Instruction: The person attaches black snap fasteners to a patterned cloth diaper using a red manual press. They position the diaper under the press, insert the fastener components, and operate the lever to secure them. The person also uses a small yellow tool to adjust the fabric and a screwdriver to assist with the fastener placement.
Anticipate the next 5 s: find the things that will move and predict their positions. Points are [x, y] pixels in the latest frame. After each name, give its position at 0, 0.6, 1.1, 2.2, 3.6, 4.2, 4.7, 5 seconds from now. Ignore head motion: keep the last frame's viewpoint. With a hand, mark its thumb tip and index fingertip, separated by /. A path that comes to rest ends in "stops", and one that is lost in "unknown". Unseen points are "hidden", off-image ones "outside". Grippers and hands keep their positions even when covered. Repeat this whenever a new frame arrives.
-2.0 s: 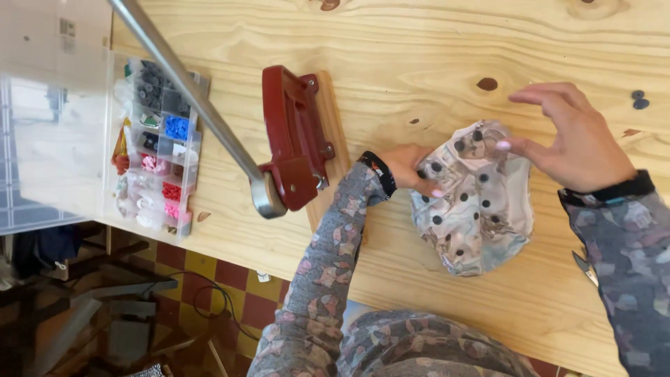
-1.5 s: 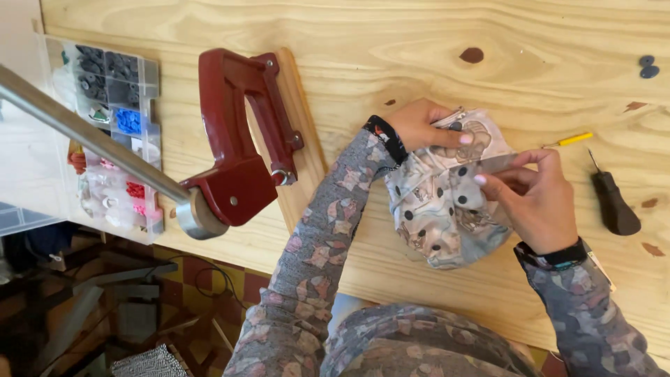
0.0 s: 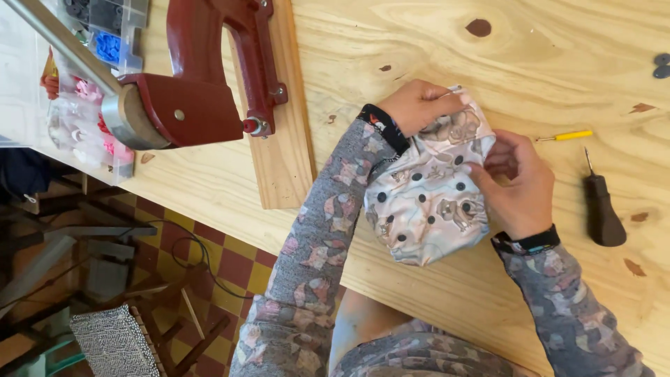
patterned cloth diaper with black snaps: [431, 183] [421, 174] [420, 177] [416, 187] [416, 180] [421, 184] [420, 187] [417, 191]
right hand: [467, 165]/[491, 133] [467, 177]/[481, 158] [484, 171]/[484, 155] [470, 141]/[472, 139] [485, 142]/[480, 164] [485, 145]/[480, 166] [437, 150]/[442, 127] [441, 139]/[451, 149]

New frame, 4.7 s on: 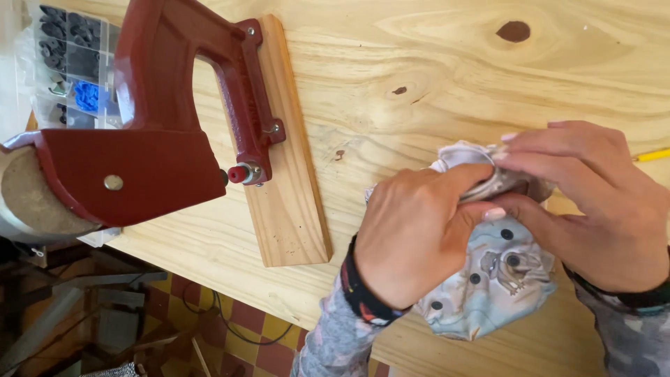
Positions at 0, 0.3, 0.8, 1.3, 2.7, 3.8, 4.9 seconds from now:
left hand: [490, 197]/[489, 167] [500, 182]/[487, 192] [496, 176]/[496, 188] [513, 239]/[514, 184] [498, 211]/[484, 180] [498, 199]/[470, 179] [499, 190]/[498, 175]
right hand: [499, 187]/[507, 155] [501, 171]/[519, 185] [535, 195]/[524, 209] [543, 195]/[539, 208] [520, 198]/[552, 182] [578, 220]/[582, 205] [534, 202]/[555, 191]

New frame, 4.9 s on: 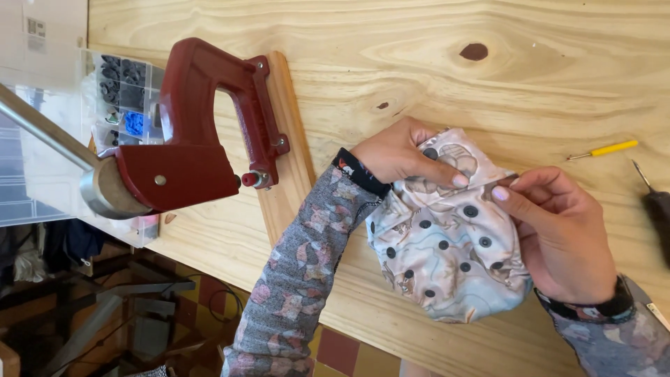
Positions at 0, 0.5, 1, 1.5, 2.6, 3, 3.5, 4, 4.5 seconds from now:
patterned cloth diaper with black snaps: [450, 226] [453, 229] [455, 227] [454, 223] [446, 222] [459, 230] [451, 205] [462, 201] [458, 200]
left hand: [462, 185]/[463, 173] [469, 176]/[462, 173] [451, 162]/[438, 175] [448, 172]/[449, 169] [430, 141]/[412, 160] [423, 185]/[415, 181] [376, 195]/[370, 210] [385, 199]/[393, 195] [385, 196]/[377, 200]
right hand: [500, 196]/[517, 186] [492, 194]/[496, 157] [516, 153]/[511, 155] [505, 161]/[505, 152] [495, 213]/[508, 192] [538, 223]/[554, 185] [542, 187]/[556, 186] [523, 177]/[516, 177] [522, 181]/[515, 173]

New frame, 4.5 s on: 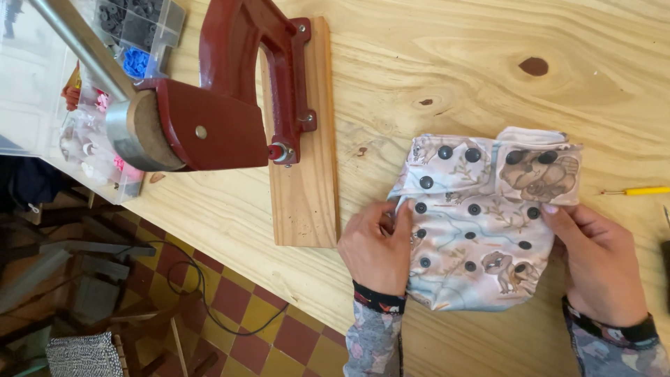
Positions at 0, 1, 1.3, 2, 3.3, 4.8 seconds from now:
patterned cloth diaper with black snaps: [482, 220] [476, 216] [474, 215] [468, 218] [484, 218] [475, 225]
left hand: [410, 202]/[398, 206] [405, 194]/[401, 159] [414, 182]/[414, 168] [420, 190]/[426, 178] [508, 180]/[537, 152] [500, 186]/[515, 154]
right hand: [546, 212]/[539, 203] [578, 205]/[575, 210] [487, 226]/[478, 205] [483, 166]/[483, 172] [532, 212]/[555, 230] [535, 222]/[554, 217]

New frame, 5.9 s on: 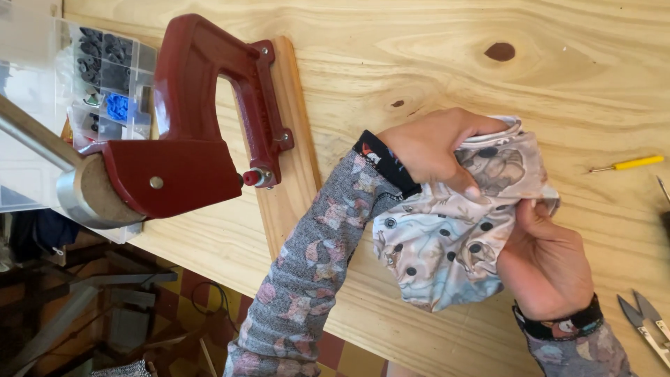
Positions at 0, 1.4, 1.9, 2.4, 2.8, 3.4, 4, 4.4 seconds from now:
left hand: [481, 194]/[518, 150] [465, 142]/[476, 139] [433, 149]/[439, 146] [430, 151]/[436, 145] [447, 147]/[450, 143] [496, 150]/[485, 155] [476, 180]/[483, 149] [544, 141]/[503, 155]
right hand: [523, 200]/[521, 170] [495, 187]/[498, 159] [498, 182]/[501, 149] [496, 185]/[499, 160] [502, 185]/[507, 155] [504, 184]/[506, 156] [513, 177]/[502, 151] [509, 180]/[507, 154]

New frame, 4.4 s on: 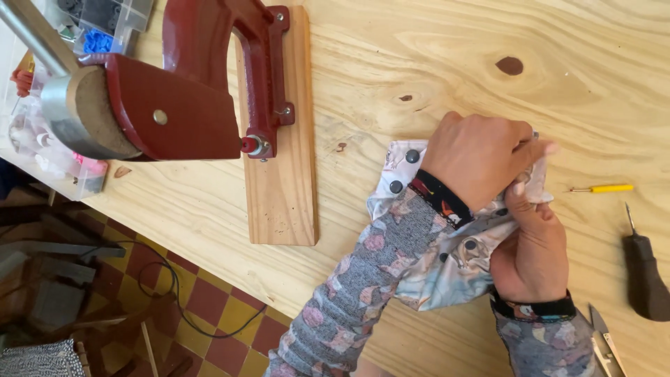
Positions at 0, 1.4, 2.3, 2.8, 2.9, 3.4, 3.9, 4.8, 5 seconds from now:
left hand: [552, 149]/[508, 160] [506, 176]/[542, 127] [485, 200]/[498, 154] [490, 187]/[490, 159] [483, 182]/[487, 163] [480, 186]/[489, 163] [542, 160]/[509, 164] [454, 195]/[483, 158] [501, 192]/[498, 144]
right hand: [512, 182]/[510, 159] [561, 190]/[520, 161] [516, 187]/[525, 167] [509, 191]/[523, 168] [509, 188]/[515, 166] [507, 194]/[513, 168] [513, 187]/[520, 161] [510, 184]/[510, 159] [511, 190]/[514, 160]

